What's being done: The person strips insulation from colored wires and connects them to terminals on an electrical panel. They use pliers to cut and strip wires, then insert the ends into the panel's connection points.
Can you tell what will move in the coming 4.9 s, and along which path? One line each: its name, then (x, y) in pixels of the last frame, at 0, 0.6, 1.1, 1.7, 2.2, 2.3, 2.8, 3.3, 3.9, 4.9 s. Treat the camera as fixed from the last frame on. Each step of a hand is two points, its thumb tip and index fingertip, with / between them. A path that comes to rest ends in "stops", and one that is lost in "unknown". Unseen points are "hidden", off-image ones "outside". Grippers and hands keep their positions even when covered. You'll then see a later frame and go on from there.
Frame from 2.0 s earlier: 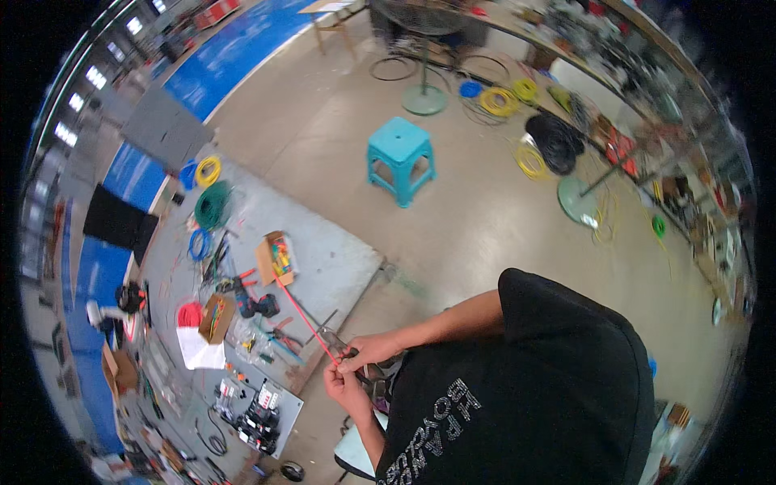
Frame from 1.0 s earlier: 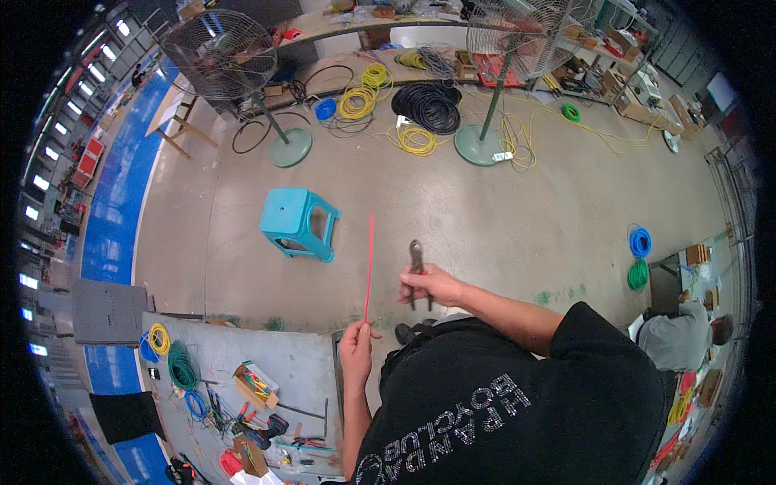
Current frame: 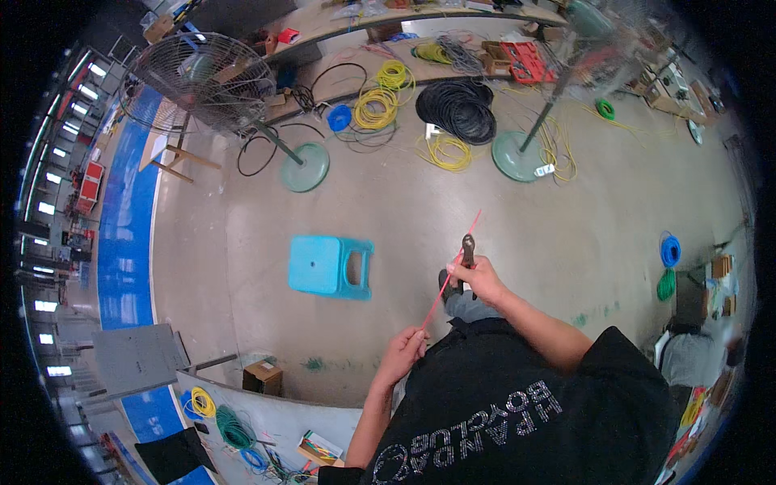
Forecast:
short red wire: (450, 274) (402, 167) (385, 120) (370, 79) (400, 94) (417, 100) (416, 143) (409, 142) (409, 142) (379, 70)
dark cable cutter pliers: (467, 259) (434, 139) (400, 114) (378, 77) (412, 90) (418, 101) (415, 145) (406, 142) (409, 143) (385, 72)
yellow wire length: hidden hidden hidden hidden hidden hidden hidden (389, 145) (368, 140) (371, 88)
left hand: (422, 335)/(429, 340) (367, 210)/(373, 218) (346, 157)/(350, 167) (338, 110)/(343, 117) (388, 97)/(389, 105) (387, 110)/(387, 117) (378, 122)/(375, 122) (386, 147)/(382, 148) (389, 137)/(388, 141) (355, 102)/(356, 107)
right hand: (451, 268)/(455, 276) (419, 136)/(421, 142) (387, 115)/(388, 117) (366, 78)/(368, 81) (402, 90)/(401, 94) (409, 100)/(409, 104) (409, 144)/(408, 147) (400, 141)/(398, 144) (403, 142)/(400, 145) (378, 71)/(375, 75)

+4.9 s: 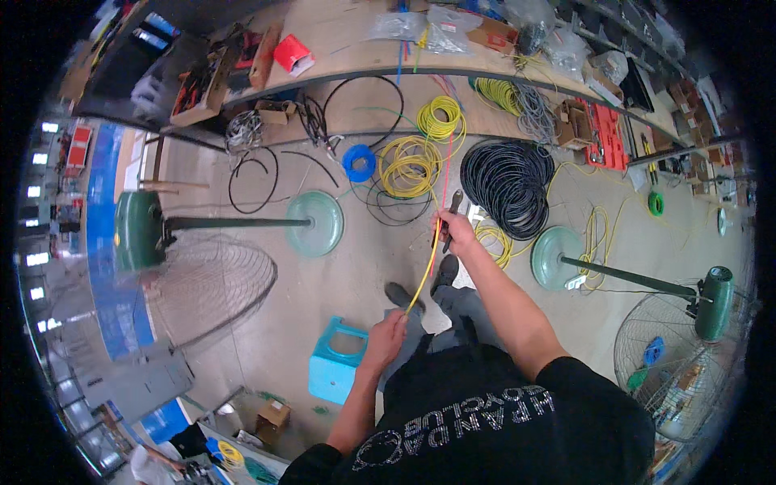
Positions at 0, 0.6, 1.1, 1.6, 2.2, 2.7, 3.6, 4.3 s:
short red wire: (441, 209) (399, 266) (369, 261) (372, 219) (409, 269) (400, 311) (396, 307) (397, 318)
dark cable cutter pliers: (451, 216) (413, 277) (393, 288) (392, 240) (417, 272) (407, 295) (406, 295) (403, 306)
yellow wire length: (428, 269) (404, 319) (393, 312) (397, 312) (386, 300) (398, 314) (397, 312) (398, 320)
left hand: (405, 320)/(406, 322) (398, 341)/(406, 347) (393, 337)/(398, 341) (397, 361)/(405, 367) (395, 330)/(402, 331) (406, 340)/(416, 340) (406, 343)/(413, 348) (407, 358)/(413, 363)
right hand: (439, 208)/(434, 217) (400, 277)/(402, 283) (383, 292)/(389, 288) (387, 245)/(392, 245) (405, 269)/(405, 278) (393, 297)/(395, 307) (393, 297)/(397, 305) (391, 308)/(394, 316)

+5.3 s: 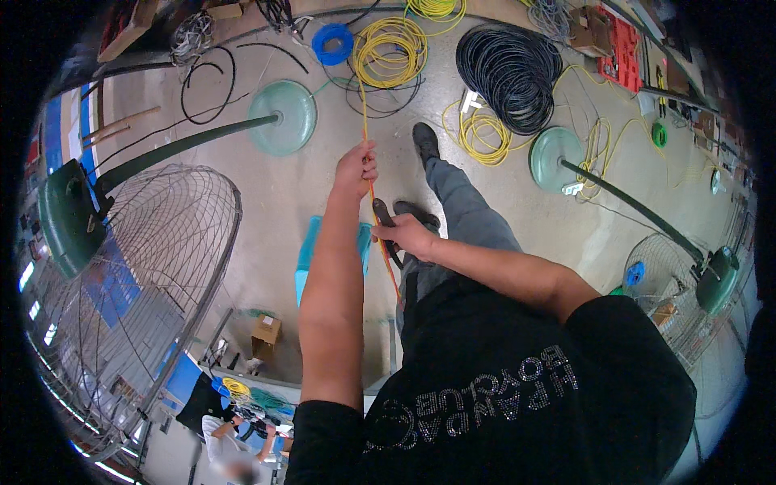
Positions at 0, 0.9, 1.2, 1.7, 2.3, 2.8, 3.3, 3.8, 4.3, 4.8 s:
short red wire: (381, 239) (363, 215) (357, 227) (378, 232) (383, 237) (380, 240) (381, 240) (381, 239) (376, 235) (367, 224)
dark cable cutter pliers: (387, 226) (440, 189) (450, 165) (412, 142) (388, 144) (383, 145) (382, 146) (387, 144) (392, 140) (392, 138)
yellow wire length: (380, 233) (364, 209) (364, 206) (377, 210) (380, 214) (378, 217) (378, 216) (379, 215) (375, 211) (369, 200)
left hand: (367, 143)/(374, 143) (384, 158)/(384, 158) (389, 161)/(388, 158) (372, 158)/(381, 156) (366, 162)/(376, 159) (366, 164)/(374, 161) (366, 163)/(375, 161) (370, 162)/(378, 159) (371, 156)/(382, 155) (368, 151)/(380, 150)
right hand: (373, 231)/(376, 242) (430, 190)/(424, 194) (439, 167)/(433, 171) (414, 152)/(409, 141) (396, 154)/(379, 140) (392, 153)/(370, 141) (388, 153)/(369, 143) (390, 152)/(380, 141) (402, 158)/(397, 150) (401, 153)/(404, 148)

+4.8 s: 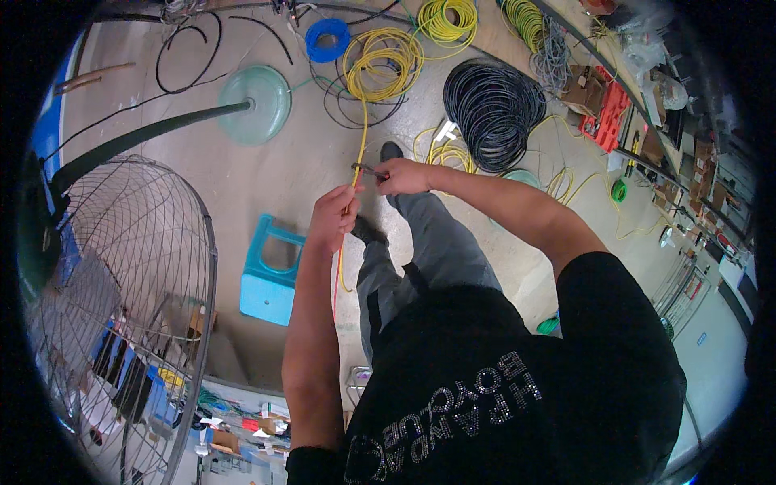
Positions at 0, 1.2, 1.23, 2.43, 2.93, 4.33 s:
short red wire: (338, 264) (356, 294) (352, 302) (369, 427) (371, 441) (317, 448)
dark cable cutter pliers: (373, 173) (364, 282) (360, 288) (351, 431) (345, 442) (296, 447)
yellow wire length: (343, 240) (354, 292) (349, 299) (366, 427) (367, 442) (336, 448)
left hand: (351, 189)/(362, 189) (350, 301)/(361, 304) (349, 311)/(360, 312) (384, 425)/(389, 419) (389, 441)/(390, 439) (335, 448)/(337, 447)
right hand: (380, 192)/(383, 186) (351, 288)/(358, 288) (348, 295)/(355, 295) (354, 430)/(354, 429) (349, 443)/(348, 441) (297, 448)/(297, 445)

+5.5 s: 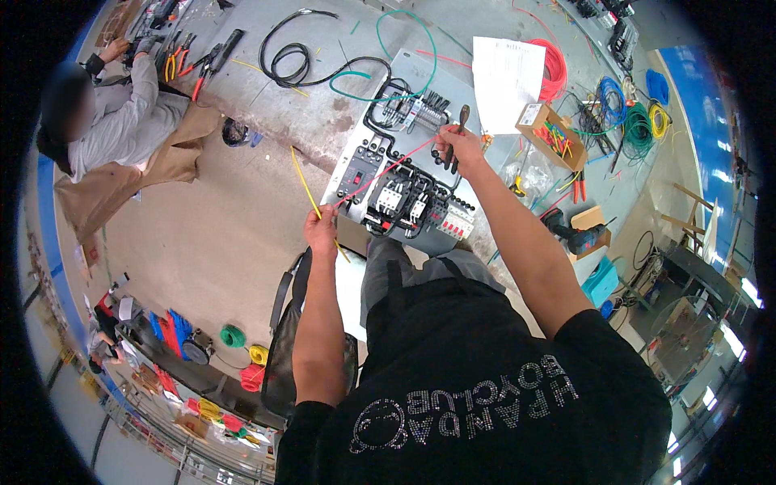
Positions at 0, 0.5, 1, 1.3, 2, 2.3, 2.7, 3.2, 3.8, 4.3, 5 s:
short red wire: (388, 167) (385, 168) (389, 166) (386, 169) (381, 172) (381, 171) (382, 171) (377, 165) (482, 238) (544, 325) (510, 245)
dark cable cutter pliers: (457, 136) (434, 137) (403, 152) (404, 150) (405, 150) (405, 148) (402, 149) (404, 138) (514, 228) (567, 320) (549, 317)
yellow wire length: (315, 206) (318, 205) (317, 201) (317, 204) (313, 218) (313, 218) (313, 219) (283, 212) (452, 223) (552, 318) (502, 245)
left hand: (329, 205)/(329, 209) (334, 202)/(334, 205) (334, 203)/(330, 201) (329, 203)/(330, 202) (315, 214)/(324, 212) (321, 214)/(325, 213) (323, 215)/(326, 214) (307, 230)/(310, 229) (435, 274)/(442, 272) (525, 335)/(521, 334) (508, 251)/(505, 254)
right hand: (442, 131)/(443, 132) (416, 149)/(419, 147) (399, 161)/(407, 155) (400, 161)/(408, 154) (401, 160)/(406, 151) (403, 159)/(408, 151) (401, 160)/(410, 153) (393, 154)/(401, 150) (495, 229)/(495, 219) (562, 317)/(558, 314) (545, 313)/(543, 307)

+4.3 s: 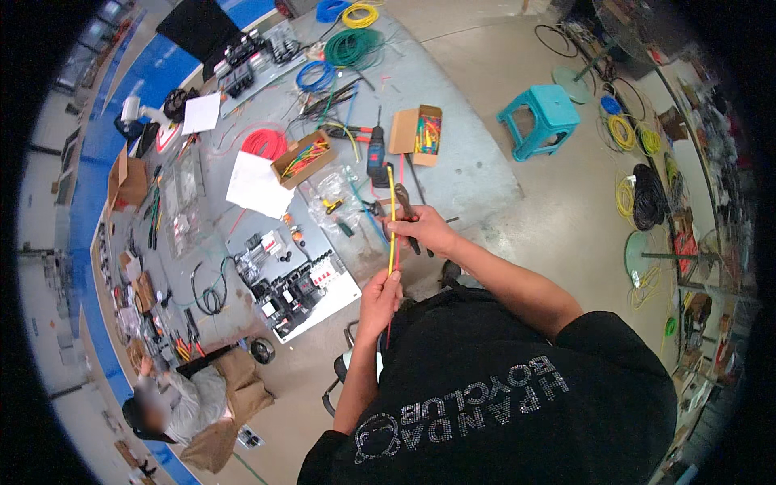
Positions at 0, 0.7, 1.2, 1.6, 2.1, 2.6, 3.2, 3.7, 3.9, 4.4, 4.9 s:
short red wire: (398, 249) (347, 242) (342, 223) hidden hidden hidden hidden hidden hidden hidden hidden
dark cable cutter pliers: (409, 216) (445, 224) (498, 252) (530, 239) (647, 215) (682, 180) (679, 169) (676, 153) (671, 158) (653, 157) (644, 151)
yellow wire length: (393, 236) (341, 249) (338, 240) (342, 208) (633, 214) (670, 177) (669, 158) (654, 117) (637, 113) (628, 126) (631, 131)
left hand: (396, 275)/(403, 276) (350, 245)/(354, 248) (341, 244)/(343, 247) (356, 234)/(360, 233) (601, 225)/(596, 231) (642, 170)/(637, 175) (651, 135)/(646, 138) (652, 117)/(650, 120) (640, 120)/(638, 123) (634, 133)/(634, 136) (637, 138)/(638, 141)
right hand: (390, 226)/(390, 228) (430, 228)/(431, 226) (484, 251)/(484, 251) (518, 240)/(517, 245) (641, 205)/(637, 208) (676, 170)/(674, 171) (676, 160)/(674, 162) (673, 148)/(671, 152) (669, 154)/(667, 158) (650, 154)/(650, 157) (642, 149)/(641, 152)

